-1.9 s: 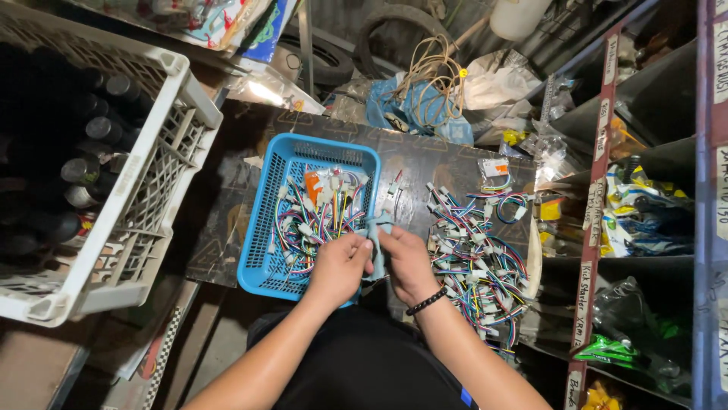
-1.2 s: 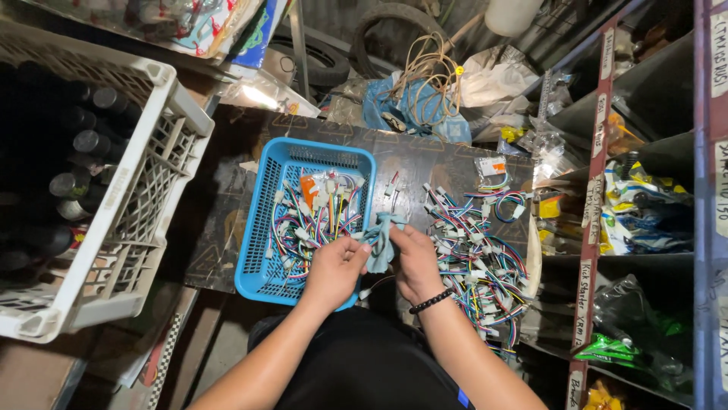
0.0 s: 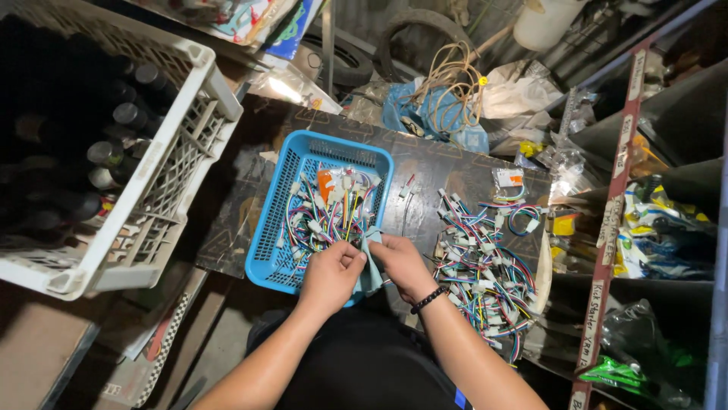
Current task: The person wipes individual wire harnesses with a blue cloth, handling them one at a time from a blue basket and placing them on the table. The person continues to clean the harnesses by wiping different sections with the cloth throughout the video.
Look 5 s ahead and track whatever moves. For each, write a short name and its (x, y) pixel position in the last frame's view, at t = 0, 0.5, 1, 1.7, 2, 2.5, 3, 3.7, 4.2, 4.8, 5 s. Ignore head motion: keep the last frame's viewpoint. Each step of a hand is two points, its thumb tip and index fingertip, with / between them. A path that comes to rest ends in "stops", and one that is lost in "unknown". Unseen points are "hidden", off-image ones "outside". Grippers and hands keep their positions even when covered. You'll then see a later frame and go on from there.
light blue cloth: (371, 257) (371, 253) (425, 267) (485, 269) (482, 265) (480, 260) (468, 252) (423, 238) (412, 239) (406, 252) (407, 255)
wire harness with white connectors: (359, 247) (350, 236) (367, 234) (367, 234) (367, 234) (367, 234) (367, 234) hidden hidden hidden hidden
short wire harness with white connectors: hidden hidden hidden (467, 254) (466, 250) (462, 243) (446, 238) (394, 229) (401, 244) (394, 248) (397, 249)
left hand: (361, 260)/(359, 263) (365, 246)/(350, 235) (414, 262)/(409, 253) (467, 265)/(460, 259) (464, 258)/(456, 255) (466, 251)/(457, 252) (446, 244)/(440, 239) (393, 238)/(393, 219) (394, 251)/(397, 242) (386, 254)/(393, 238) (390, 259)/(395, 245)
right hand: (369, 241)/(364, 245) (371, 238)/(375, 252) (424, 251)/(422, 262) (484, 267)/(482, 272) (474, 267)/(477, 279) (478, 255)/(475, 263) (469, 245)/(465, 250) (424, 233)/(420, 230) (435, 234)/(416, 250) (398, 253)/(401, 262) (397, 259)/(399, 269)

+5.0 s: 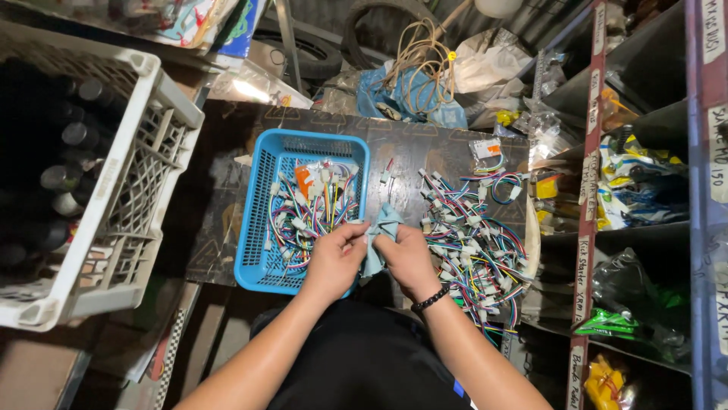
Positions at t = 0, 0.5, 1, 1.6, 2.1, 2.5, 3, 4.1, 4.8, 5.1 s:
light blue cloth: (381, 236) (382, 230) (390, 223) (388, 221) (386, 222) (400, 225) (388, 226) (390, 213) (386, 221) (389, 226)
left hand: (366, 242)/(370, 227) (364, 243)/(363, 232) (369, 242)/(373, 231) (369, 249)/(367, 253) (366, 250)/(362, 253) (368, 238)/(363, 230) (365, 233)/(364, 226) (365, 239)/(362, 242) stops
right hand: (372, 240)/(375, 250) (380, 232)/(382, 237) (396, 208)/(392, 229) (380, 249)/(398, 259) (378, 252)/(396, 261) (409, 219)/(407, 227) (395, 223)/(392, 236) (378, 246)/(392, 254) (382, 242)/(392, 258) (383, 233)/(383, 249)

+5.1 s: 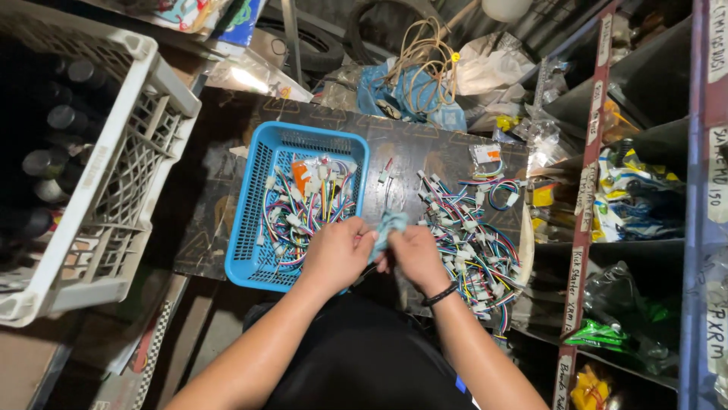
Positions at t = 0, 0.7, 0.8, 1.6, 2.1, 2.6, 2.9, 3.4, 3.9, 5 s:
light blue cloth: (390, 229) (396, 222) (395, 224) (396, 223) (396, 227) (393, 230) (394, 217) (382, 220) (374, 229) (379, 240)
short wire harness with white connectors: (374, 236) (377, 233) (376, 232) (377, 231) (377, 234) (378, 226) (376, 239) (377, 248) (374, 254) (375, 231)
left hand: (371, 239)/(365, 243) (374, 242)/(371, 231) (371, 240)/(372, 231) (374, 240)/(370, 237) (376, 242)/(371, 243) (368, 231)/(373, 251) (373, 242)/(366, 258) (371, 249)/(369, 267) (368, 257)/(366, 272) (364, 227)/(375, 247)
right hand: (383, 236)/(383, 252) (387, 233)/(387, 233) (389, 231)/(389, 230) (387, 239)/(389, 247) (407, 220)/(406, 239) (390, 233)/(395, 236) (381, 247)/(384, 248) (379, 253)/(384, 250) (376, 258)/(383, 255) (398, 236)/(386, 250)

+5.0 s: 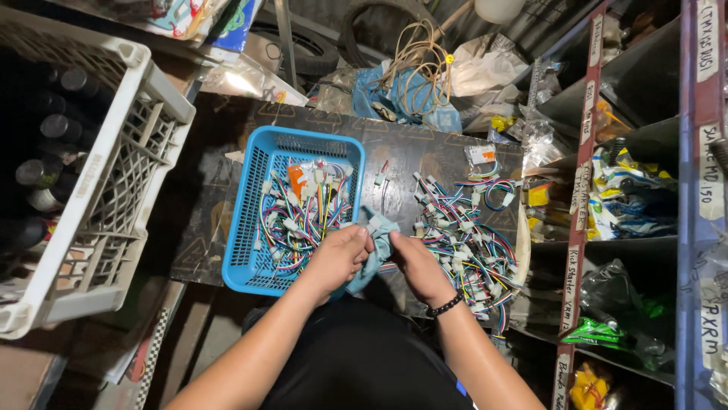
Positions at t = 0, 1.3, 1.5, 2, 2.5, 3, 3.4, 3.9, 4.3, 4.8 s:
light blue cloth: (375, 243) (390, 237) (390, 243) (395, 242) (390, 247) (400, 241) (399, 242) (397, 243) (407, 250) (398, 231)
short wire harness with white connectors: (371, 233) (383, 240) (383, 241) (387, 236) (393, 232) (403, 230) (405, 229) (404, 230) (399, 239) hidden
left hand: (360, 230)/(372, 249) (373, 235)/(373, 265) (378, 237)/(369, 272) (377, 243)/(387, 253) (384, 248)/(383, 245) (382, 250)/(386, 248) (384, 251)/(388, 249) (384, 252)/(387, 253) (391, 266)/(392, 263) (389, 279)/(390, 264)
right hand: (394, 238)/(382, 252) (390, 250)/(387, 239) (390, 245)/(388, 237) (401, 230)/(399, 241) (411, 230)/(395, 253) (410, 227)/(404, 235) (409, 234)/(403, 234) (417, 234)/(416, 241) (416, 220)/(414, 241) (430, 214)/(409, 225)

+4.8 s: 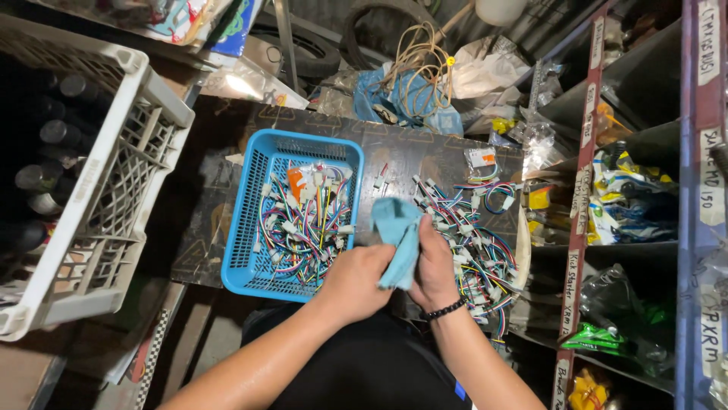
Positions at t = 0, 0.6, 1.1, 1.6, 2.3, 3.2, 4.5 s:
light blue cloth: (397, 235) (396, 232) (389, 244) (382, 242) (397, 265) (466, 251) (458, 238)
wire harness with black connector: hidden hidden hidden hidden hidden (452, 232) (430, 240)
left hand: (388, 282)/(389, 267) (385, 273)/(380, 271) (381, 274)/(377, 273) (353, 266)/(354, 263) (388, 259)/(382, 244) (452, 248)/(451, 239) (422, 230)/(432, 223)
right hand: (430, 218)/(409, 228) (423, 222)/(405, 225) (412, 223)/(398, 230) (393, 218)/(390, 225) (402, 239)/(402, 250) (479, 234)/(479, 244) (486, 229)/(476, 224)

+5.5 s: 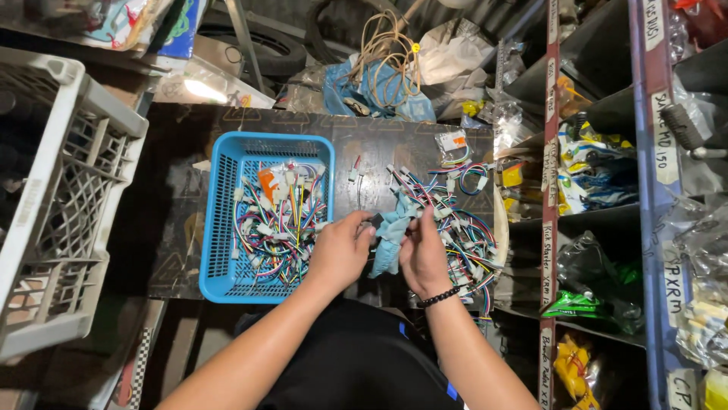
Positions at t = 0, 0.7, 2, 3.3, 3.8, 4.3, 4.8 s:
light blue cloth: (392, 231) (378, 258) (366, 279) (359, 233) stops
wire harness with black connector: (374, 222) (363, 234) (359, 253) (353, 229) (357, 232) (351, 236) (360, 236)
left hand: (370, 232)/(372, 219) (365, 247)/(364, 239) (356, 261)/(356, 263) (344, 237)/(352, 235) (350, 241)/(349, 246) (346, 245)/(341, 252) (353, 245)/(345, 254)
right hand: (432, 209)/(410, 223) (374, 237)/(378, 237) (374, 241)/(380, 264) (378, 220)/(368, 223) (366, 234)/(357, 231) (357, 241)/(350, 232) (368, 230)/(361, 236)

